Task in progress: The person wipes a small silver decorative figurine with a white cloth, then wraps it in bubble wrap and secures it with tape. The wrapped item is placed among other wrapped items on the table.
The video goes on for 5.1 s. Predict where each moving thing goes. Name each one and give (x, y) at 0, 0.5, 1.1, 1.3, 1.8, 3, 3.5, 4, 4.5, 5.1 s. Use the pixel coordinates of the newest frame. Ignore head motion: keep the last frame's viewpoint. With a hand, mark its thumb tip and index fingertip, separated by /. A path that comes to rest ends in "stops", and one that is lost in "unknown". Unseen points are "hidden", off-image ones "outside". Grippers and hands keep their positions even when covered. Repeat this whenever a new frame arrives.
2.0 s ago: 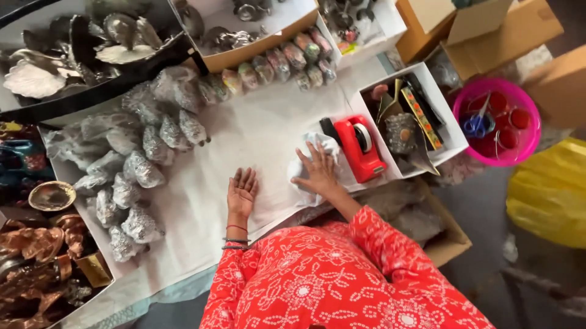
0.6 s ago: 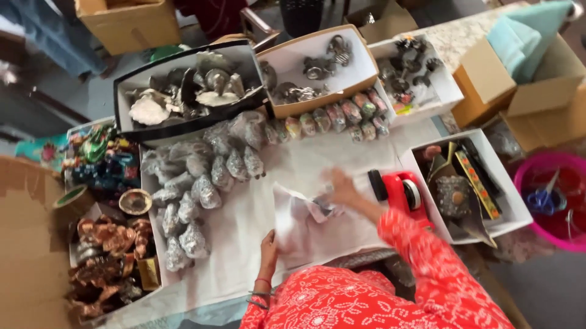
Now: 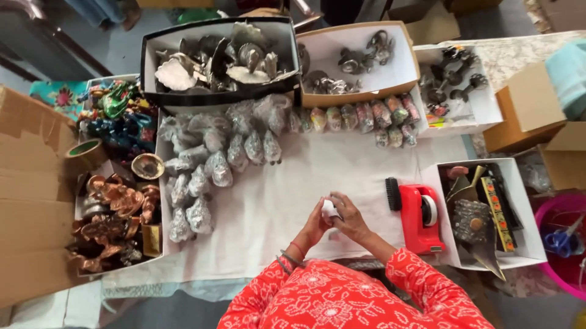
white cloth: (330, 209) (367, 207) (367, 207) (367, 207) (367, 207) (315, 195) (312, 191) (336, 221) (332, 228) (319, 205)
small silver lion figurine: (337, 86) (337, 86) (333, 87) (348, 57) (316, 190) (307, 211) (307, 209) (313, 205) (319, 209) (318, 215)
left hand: (326, 204)/(331, 206) (306, 210)/(295, 192) (308, 212)/(295, 193) (308, 210)/(295, 192) (307, 209)/(291, 189) (318, 221)/(305, 203) (313, 220)/(300, 201) (315, 221)/(302, 199) (324, 209)/(312, 194) (326, 220)/(326, 213)
right hand: (336, 218)/(329, 200) (346, 116)/(351, 114) (338, 90)/(342, 81) (347, 58)/(348, 56) (324, 193)/(322, 179) (308, 199)/(310, 192) (315, 199)/(312, 187) (334, 216)/(336, 211) (335, 209)/(338, 199) (324, 215)/(322, 204)

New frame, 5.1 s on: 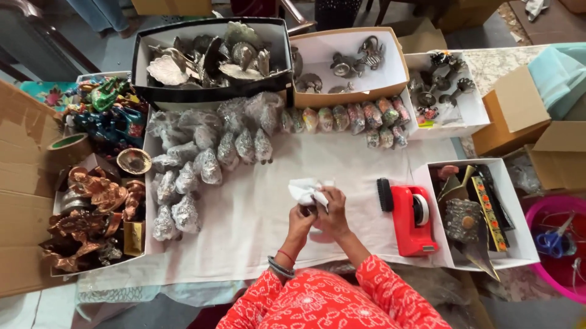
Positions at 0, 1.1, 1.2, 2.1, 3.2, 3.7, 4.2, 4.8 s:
white cloth: (309, 196) (311, 203) (311, 201) (309, 197) (330, 196) (320, 195) (316, 188) (321, 211)
small silver lion figurine: (309, 208) (309, 209) (309, 210) (310, 208) (319, 192) (308, 200) (308, 188) (300, 186)
left hand: (317, 213)/(316, 207) (299, 191)/(308, 191) (302, 193)/(313, 192) (301, 189)/(311, 187) (316, 190)/(314, 187) (300, 190)/(303, 189) (288, 186)/(295, 183) (301, 194)/(302, 182)
right hand: (314, 206)/(313, 195) (318, 198)/(315, 194) (316, 196)/(312, 193) (314, 202)/(316, 189) (336, 170)/(333, 171) (325, 201)/(327, 185) (316, 191)/(319, 180) (326, 187)/(327, 191)

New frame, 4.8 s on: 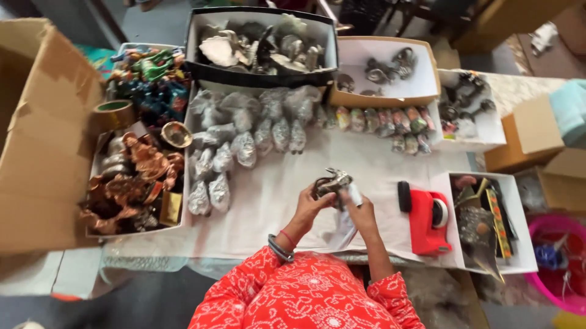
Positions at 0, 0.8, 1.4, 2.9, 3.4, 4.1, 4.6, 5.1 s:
white cloth: (346, 212) (351, 219) (353, 216) (352, 221) (337, 210) (344, 216) (333, 189) (341, 197)
small silver lion figurine: (331, 185) (343, 186) (355, 186) (320, 204) (326, 193) (319, 180) (315, 186) (328, 184)
left hand: (333, 193)/(334, 181) (346, 198)/(341, 177) (343, 185)/(349, 180) (302, 184)/(319, 184) (318, 188)/(316, 183) (319, 189)/(308, 178) (320, 191)/(310, 180) (322, 190)/(317, 184)
right hand: (353, 190)/(352, 193) (349, 196)/(348, 185) (374, 186)/(364, 175) (345, 200)/(343, 196) (343, 186)/(340, 182) (355, 191)/(355, 183) (329, 198)/(322, 184) (355, 184)/(352, 177)

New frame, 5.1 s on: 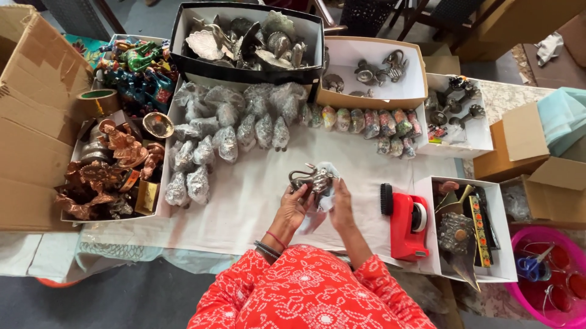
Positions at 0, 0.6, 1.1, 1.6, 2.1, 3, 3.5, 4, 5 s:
white cloth: (323, 194) (329, 191) (344, 175) (321, 170) (329, 184) (316, 172) (321, 191) (328, 159) (316, 151)
small silver lion figurine: (311, 180) (317, 180) (315, 179) (320, 181) (322, 171) (308, 163) (306, 163) (315, 167) (310, 169)
left hand: (304, 185)/(300, 179) (308, 179)/(311, 178) (302, 170)/(314, 174) (314, 177)/(324, 185) (328, 173)/(325, 167) (316, 173)/(307, 156) (312, 173)/(304, 155) (316, 175)/(311, 158) (325, 174)/(319, 162)
right hand: (338, 182)/(335, 174) (333, 179)/(337, 171) (353, 171)/(352, 172) (336, 157)/(325, 158) (338, 145)/(334, 158) (326, 168)/(324, 158) (341, 177)/(338, 167) (335, 160)/(333, 155) (307, 167)/(311, 155)

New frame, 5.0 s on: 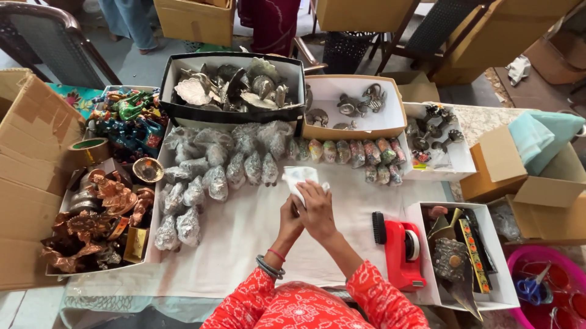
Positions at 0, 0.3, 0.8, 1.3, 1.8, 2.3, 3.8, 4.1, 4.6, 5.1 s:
white cloth: (302, 182) (302, 197) (324, 227) (326, 211) (311, 189) (332, 197) (323, 208) (294, 189) (311, 211) (317, 219)
left hand: (313, 204)/(307, 193) (308, 206)/(304, 192) (301, 204)/(292, 186) (298, 206)/(289, 190) (301, 208)/(292, 193) (300, 205)/(294, 188) (285, 186)/(306, 196) (287, 191)/(304, 191) (281, 184)/(301, 183) (304, 209)/(304, 204)
right hand: (295, 198)/(297, 186) (307, 218)/(303, 207) (349, 212)/(358, 209) (327, 219)/(325, 208) (312, 208)/(307, 194) (341, 195)/(337, 190) (328, 211)/(326, 198) (303, 188)/(300, 179) (313, 198)/(307, 199) (321, 201)/(319, 201)

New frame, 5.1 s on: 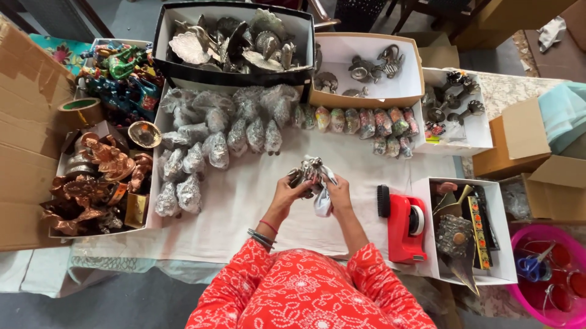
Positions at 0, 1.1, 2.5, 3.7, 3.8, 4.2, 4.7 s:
white cloth: (323, 190) (354, 215) (374, 219) (376, 225) stops
clear bubble wrap piece: hidden hidden hidden hidden hidden (411, 307) (451, 311)
left hand: (310, 181)/(310, 176) (310, 185)/(308, 177) (357, 255)/(376, 232) (339, 224)/(341, 212) (323, 217)/(322, 209) (308, 212)/(307, 207) (314, 210)/(315, 206)
right hand: (328, 173)/(326, 171) (354, 216)/(362, 214) (383, 245)/(383, 231) (402, 276)/(405, 272) (410, 290)/(413, 290) (396, 296)/(403, 289) (486, 322)/(478, 318)

